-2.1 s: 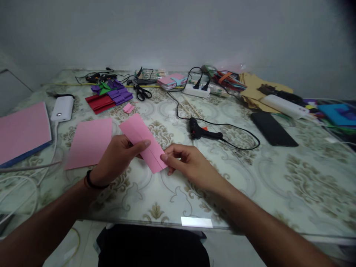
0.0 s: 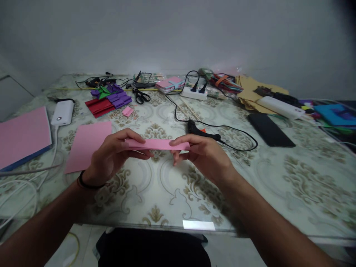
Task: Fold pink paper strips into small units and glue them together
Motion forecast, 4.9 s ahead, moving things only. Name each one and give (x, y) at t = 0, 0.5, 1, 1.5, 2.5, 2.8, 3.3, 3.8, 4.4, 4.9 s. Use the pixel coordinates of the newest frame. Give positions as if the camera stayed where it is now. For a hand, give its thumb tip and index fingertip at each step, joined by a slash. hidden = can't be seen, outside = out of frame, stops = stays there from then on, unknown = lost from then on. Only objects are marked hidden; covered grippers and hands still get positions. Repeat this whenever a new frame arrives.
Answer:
folded pink paper: (157, 145) (157, 162) (157, 160) (167, 143) (158, 161) (151, 157) (160, 157) (172, 137) (163, 153) (159, 159)
left hand: (136, 141)/(144, 143) (160, 166)/(157, 169) (161, 164)/(157, 175) (156, 157)/(151, 168) (159, 169)/(154, 178) (154, 163)/(147, 173) (160, 167)/(153, 176) (155, 154)/(151, 136) (157, 161)/(162, 150) (158, 158)/(160, 157)
right hand: (183, 146)/(172, 147) (164, 154)/(166, 139) (165, 150)/(171, 160) (186, 134)/(190, 143) (155, 169)/(166, 172) (182, 142)/(186, 145) (157, 161)/(163, 168) (179, 136)/(181, 150) (157, 155)/(165, 163) (161, 155)/(164, 161)

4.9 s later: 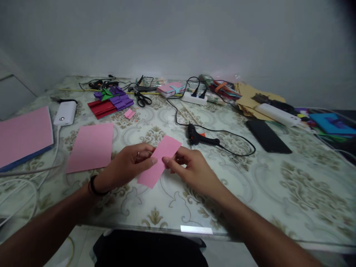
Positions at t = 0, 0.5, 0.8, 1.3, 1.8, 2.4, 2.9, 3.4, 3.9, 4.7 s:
folded pink paper: (160, 161) (157, 174) (155, 179) (156, 178) (153, 181) (155, 169) (155, 181) (152, 185) (153, 175) (154, 171)
right hand: (162, 158)/(165, 164) (160, 164)/(167, 168) (160, 164)/(165, 163) (160, 165)/(162, 160) (165, 161)/(170, 163) (168, 163)/(165, 161) (168, 173)/(166, 169) (164, 187)/(169, 185) (162, 172)/(161, 163) (159, 162)/(166, 168)

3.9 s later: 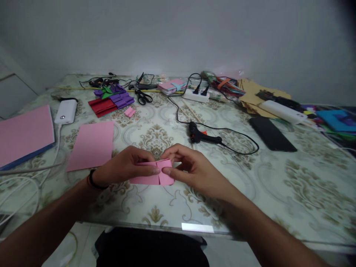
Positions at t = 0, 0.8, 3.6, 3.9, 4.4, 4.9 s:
folded pink paper: (153, 174) (155, 169) (153, 170) (152, 173) (153, 179) (153, 182)
left hand: (161, 171)/(150, 177) (160, 165)/(156, 171) (159, 162)/(156, 169) (158, 165)/(140, 169) (159, 171)/(139, 170) (158, 172)/(140, 170)
right hand: (162, 170)/(161, 161) (159, 160)/(166, 166) (163, 154)/(168, 168) (161, 157)/(163, 166) (159, 159)/(160, 167) (160, 161)/(160, 168)

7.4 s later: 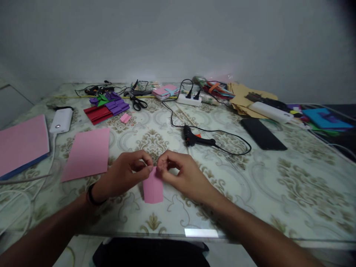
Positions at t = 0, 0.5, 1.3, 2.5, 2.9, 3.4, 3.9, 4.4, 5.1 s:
folded pink paper: (153, 185) (157, 186) (147, 189) (159, 173) (161, 182) (158, 178) (160, 181) (158, 172) (157, 162)
left hand: (152, 169)/(150, 171) (150, 171)/(145, 171) (150, 172)/(150, 176) (153, 166)/(155, 169) (155, 170)/(148, 181) (150, 163)/(149, 175) (153, 166)/(149, 176) (154, 160)/(150, 168) (151, 161)/(155, 158)
right hand: (160, 171)/(160, 172) (161, 173)/(162, 172) (161, 175)/(162, 175) (157, 168)/(158, 168) (159, 174)/(159, 174) (163, 175)/(164, 174) (158, 169)/(162, 172) (158, 170)/(159, 160) (159, 163)/(156, 157)

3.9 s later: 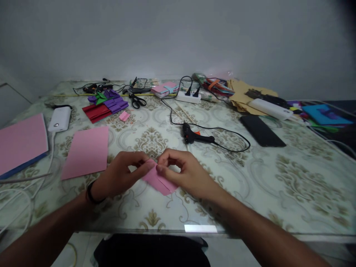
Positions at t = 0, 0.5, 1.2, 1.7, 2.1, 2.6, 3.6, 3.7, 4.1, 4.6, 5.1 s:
folded pink paper: (159, 179) (157, 170) (156, 160) (148, 169) (145, 176) (156, 180) (161, 167) (162, 171) (160, 161) (158, 159) (157, 158)
left hand: (152, 163)/(148, 173) (153, 157)/(149, 166) (150, 159)/(154, 155) (152, 160)/(153, 163) (152, 164)/(150, 172) (153, 164)/(150, 174) (155, 168)/(155, 169) (155, 169)/(156, 170) (150, 158)/(150, 162) (157, 168)/(156, 169) (153, 159)/(153, 167)
right hand: (157, 167)/(160, 170) (157, 167)/(158, 157) (158, 160)/(155, 154) (156, 163)/(157, 169) (152, 169)/(157, 177) (158, 164)/(160, 171) (156, 165)/(156, 168) (156, 166)/(156, 170) (154, 169)/(154, 166) (154, 163)/(158, 169) (156, 160)/(163, 168)

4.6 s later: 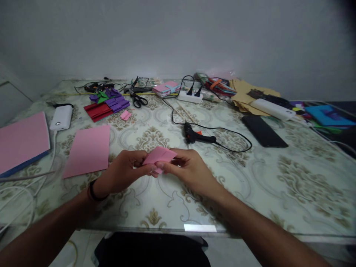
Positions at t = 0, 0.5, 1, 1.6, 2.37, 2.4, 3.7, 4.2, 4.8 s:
left hand: (158, 167)/(157, 168) (155, 158)/(155, 166) (149, 156)/(156, 154) (152, 156)/(151, 142) (148, 156)/(151, 145) (148, 156)/(151, 146) (151, 159)/(152, 160) (150, 159)/(149, 162) (150, 161)/(149, 162)
right hand: (156, 162)/(159, 168) (158, 160)/(164, 167) (165, 161)/(157, 158) (159, 164)/(151, 161) (158, 167)/(154, 148) (158, 167)/(154, 148) (163, 161)/(164, 165) stops

